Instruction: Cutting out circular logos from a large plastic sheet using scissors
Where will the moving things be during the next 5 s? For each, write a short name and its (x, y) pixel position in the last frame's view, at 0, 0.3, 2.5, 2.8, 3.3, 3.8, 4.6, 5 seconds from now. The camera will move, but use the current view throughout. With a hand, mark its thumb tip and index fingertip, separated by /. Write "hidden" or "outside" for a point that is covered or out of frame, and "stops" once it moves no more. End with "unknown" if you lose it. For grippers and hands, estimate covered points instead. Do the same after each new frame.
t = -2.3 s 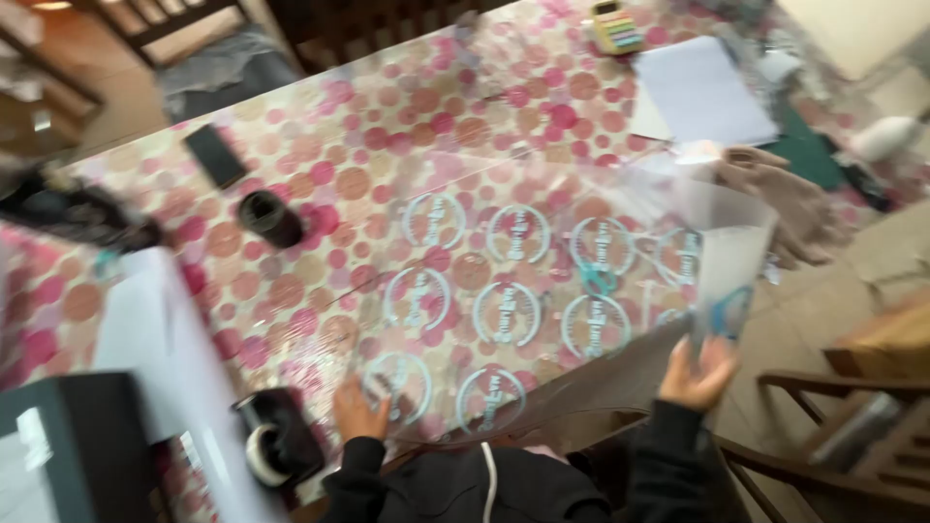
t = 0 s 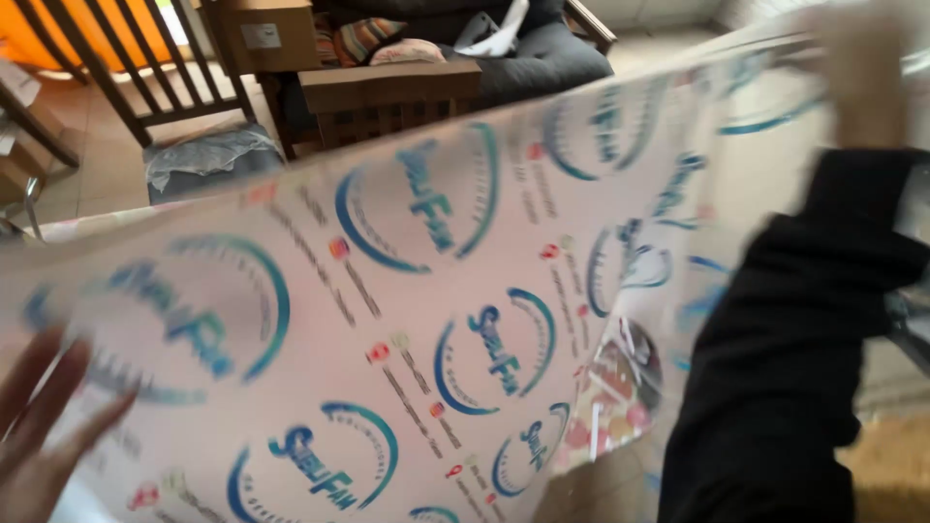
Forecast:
large clear plastic sheet with blue logos: (436, 312) (424, 296) (432, 339) (446, 336) (442, 329) (440, 319) (438, 311) (470, 286)
left hand: outside/(4, 355) (169, 252)/(185, 245) (410, 461)/(416, 440) (409, 459)/(415, 437) (400, 460)/(408, 442) (398, 459)/(404, 439) (395, 452)/(402, 436) (401, 470)/(406, 459)
right hand: (741, 60)/(762, 58) (551, 99)/(555, 95) (660, 418)/(661, 434) (655, 409)/(666, 426) (664, 419)/(672, 421) (665, 416)/(678, 422) (661, 401)/(663, 372) (825, 298)/(791, 276)

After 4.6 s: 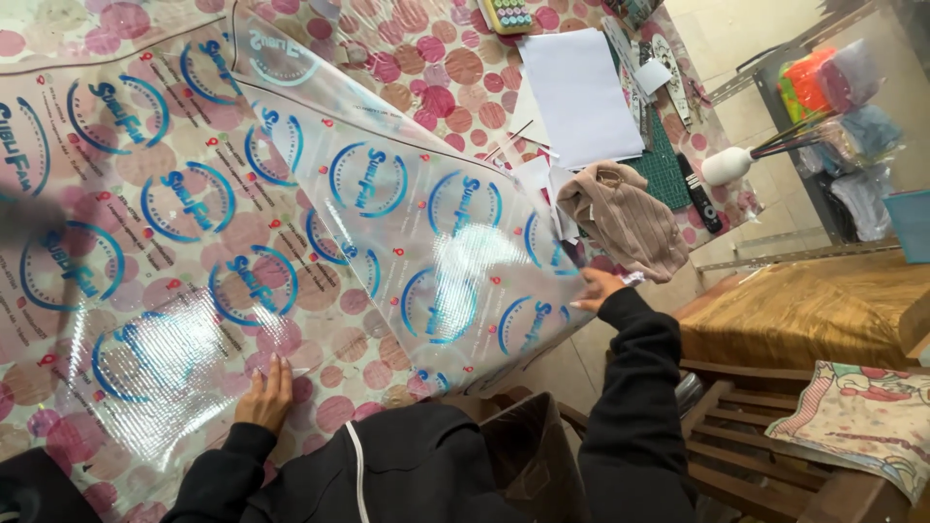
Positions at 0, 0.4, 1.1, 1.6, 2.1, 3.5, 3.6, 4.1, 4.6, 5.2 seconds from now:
large clear plastic sheet with blue logos: (298, 225) (329, 200) (369, 143) (309, 172) (302, 189) (314, 210) (315, 206) (307, 201) (311, 208) (312, 234)
turquoise-handled scissors: hidden (455, 288) (455, 288) (455, 288) (455, 288) (455, 288) (455, 288) (460, 343) (321, 486) (273, 484)
left hand: (277, 376)/(286, 357) (287, 393)/(293, 380) (330, 403)/(327, 392) (324, 405)/(322, 379) (329, 401)/(312, 380) (209, 469)/(185, 470) (212, 461)/(196, 463) (244, 458)/(273, 453) (286, 438)/(272, 434) (274, 429)/(277, 434)
right hand: (571, 305)/(580, 271) (767, 209)/(738, 180) unknown

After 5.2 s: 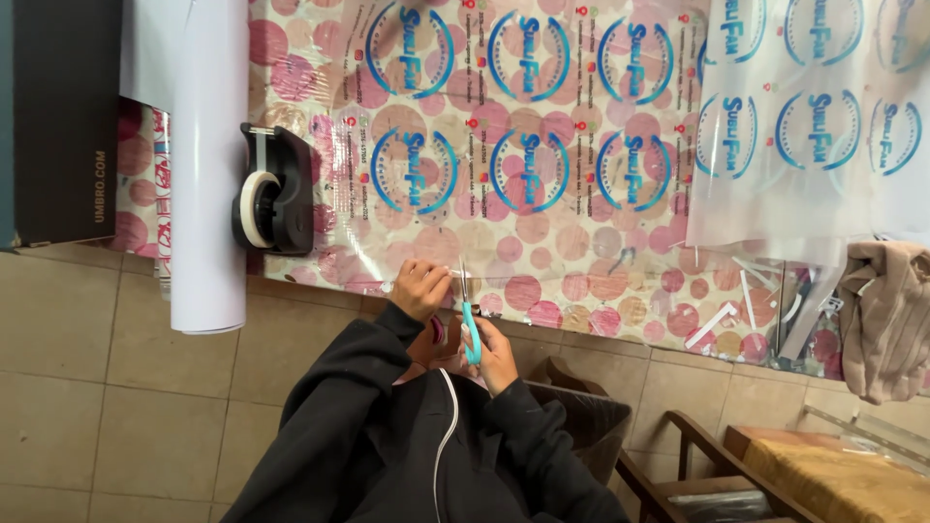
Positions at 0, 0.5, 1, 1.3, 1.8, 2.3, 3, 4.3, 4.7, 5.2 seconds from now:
large clear plastic sheet with blue logos: (618, 123) (617, 128) (618, 138) (620, 143) stops
turquoise-handled scissors: (469, 320) (468, 314) (470, 309) (469, 305) (473, 294) (474, 277) (474, 268) (472, 243) (473, 233) (471, 221)
left hand: (451, 272)/(449, 278) (452, 272)/(448, 281) (453, 278)/(451, 284) (454, 282)/(452, 289) (458, 285)/(455, 293) (460, 293)/(458, 300) (459, 300)/(459, 306) (466, 317)/(465, 319) (471, 321)/(469, 323) (472, 328)/(471, 328)
right hand: (463, 326)/(457, 318) (462, 326)/(457, 318) (463, 321)/(456, 316) (459, 316)/(455, 310) (462, 304)/(458, 300) (466, 291)/(462, 288) (467, 283)/(464, 279) (464, 256)/(465, 253) (465, 246)/(466, 242) (462, 232)/(464, 229)

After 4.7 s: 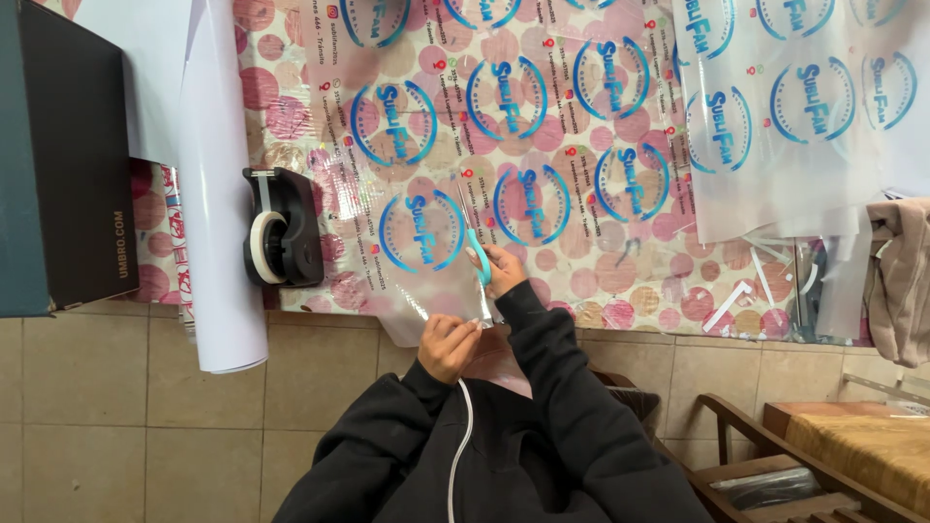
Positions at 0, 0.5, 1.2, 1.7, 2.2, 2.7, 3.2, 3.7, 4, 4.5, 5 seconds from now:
large clear plastic sheet with blue logos: (606, 145) (605, 143) (606, 140) (604, 139) (605, 136) (604, 120) stops
turquoise-handled scissors: (474, 243) (471, 232) (468, 221) (464, 206) (462, 192) (457, 180) (454, 168) (446, 155) (446, 153) (446, 156) (454, 156)
left hand: (481, 329)/(480, 331) (483, 337)/(483, 336) (485, 342)/(485, 339) (490, 348)/(489, 344) (496, 353)/(496, 347) (500, 345)/(495, 350) (508, 346)/(502, 350) (517, 350)/(508, 357) (521, 351)/(510, 359) (530, 364)/(517, 376) (550, 380)/(538, 391)
right hand: (470, 255)/(470, 252) (465, 243)/(467, 239) (461, 232)/(464, 227) (457, 218)/(460, 213) (454, 205)/(459, 202) (451, 188)/(452, 194) (446, 174)/(447, 183) (440, 161)/(440, 168) (439, 160)/(438, 165) (438, 163)/(438, 168) (446, 162)/(445, 168)

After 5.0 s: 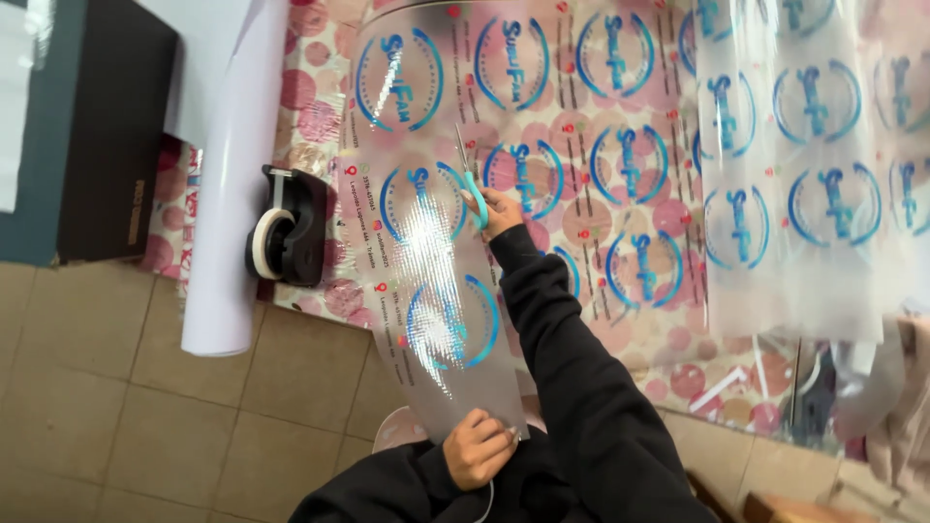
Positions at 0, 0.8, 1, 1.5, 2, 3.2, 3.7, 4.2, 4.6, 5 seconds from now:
turquoise-handled scissors: (472, 186) (478, 178) (477, 173) (477, 170) (480, 179) (485, 172) (477, 158) (474, 143) (468, 125) (462, 114)
left hand: (521, 434)/(507, 442) (561, 455)/(552, 457) (565, 458)/(556, 461) (577, 462)/(566, 466) (581, 450)/(571, 460) (582, 447)/(564, 474) (572, 441)/(558, 478) (569, 443)/(563, 473) (573, 443)/(569, 470) (560, 451)/(569, 465)
right hand: (463, 191)/(462, 196) (472, 188)/(470, 191) (473, 182)/(469, 186) (469, 177)/(468, 185) (472, 188)/(473, 196) (474, 177)/(479, 186) (466, 166)/(473, 173) (462, 149)/(469, 155) (457, 130)/(463, 136) (444, 114)/(459, 127)

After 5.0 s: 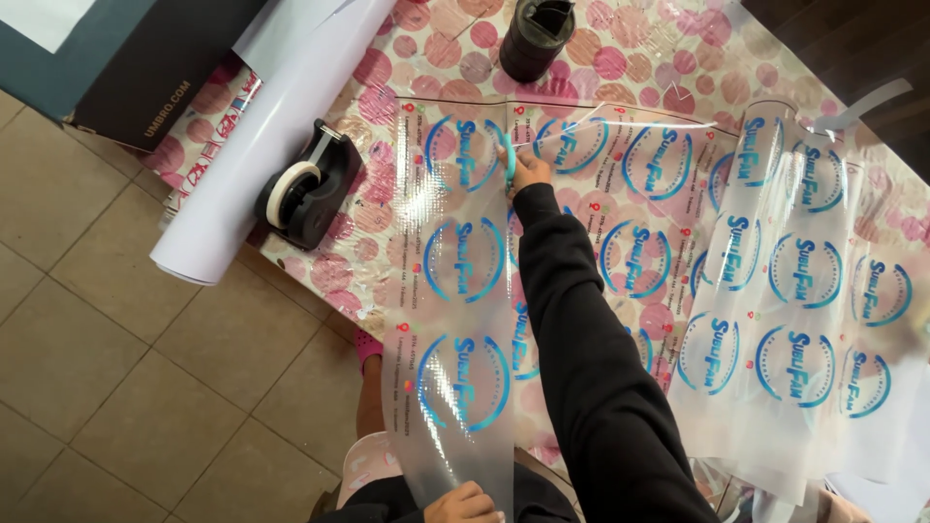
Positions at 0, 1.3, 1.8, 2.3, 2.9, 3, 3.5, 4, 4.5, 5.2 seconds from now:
large clear plastic sheet with blue logos: (636, 273) (675, 289) stops
turquoise-handled scissors: (510, 154) (513, 127) (500, 103) (661, 266) (582, 396) (510, 405) (381, 423) (380, 404) (381, 400) (380, 395)
clear plastic strip with three blue logos: hidden (458, 222) (439, 206) (498, 263) (524, 325) stops
left hand: (483, 504)/(486, 522) (476, 471)/(454, 471) (439, 396)/(423, 404) (342, 378)/(345, 366) (314, 325)/(314, 314) (329, 327)/(333, 327) (352, 343)/(351, 343) (354, 352)/(352, 353) (353, 353)/(352, 355) (351, 364)/(351, 363)
right hand: (495, 147)/(501, 164) (494, 154)/(519, 132) (495, 126)/(509, 104) (642, 239)/(668, 252) (579, 384)/(591, 395) (511, 394)/(517, 398) (370, 433)/(371, 428) (372, 412)/(369, 404) (373, 409)/(371, 400) (371, 403)/(369, 398)

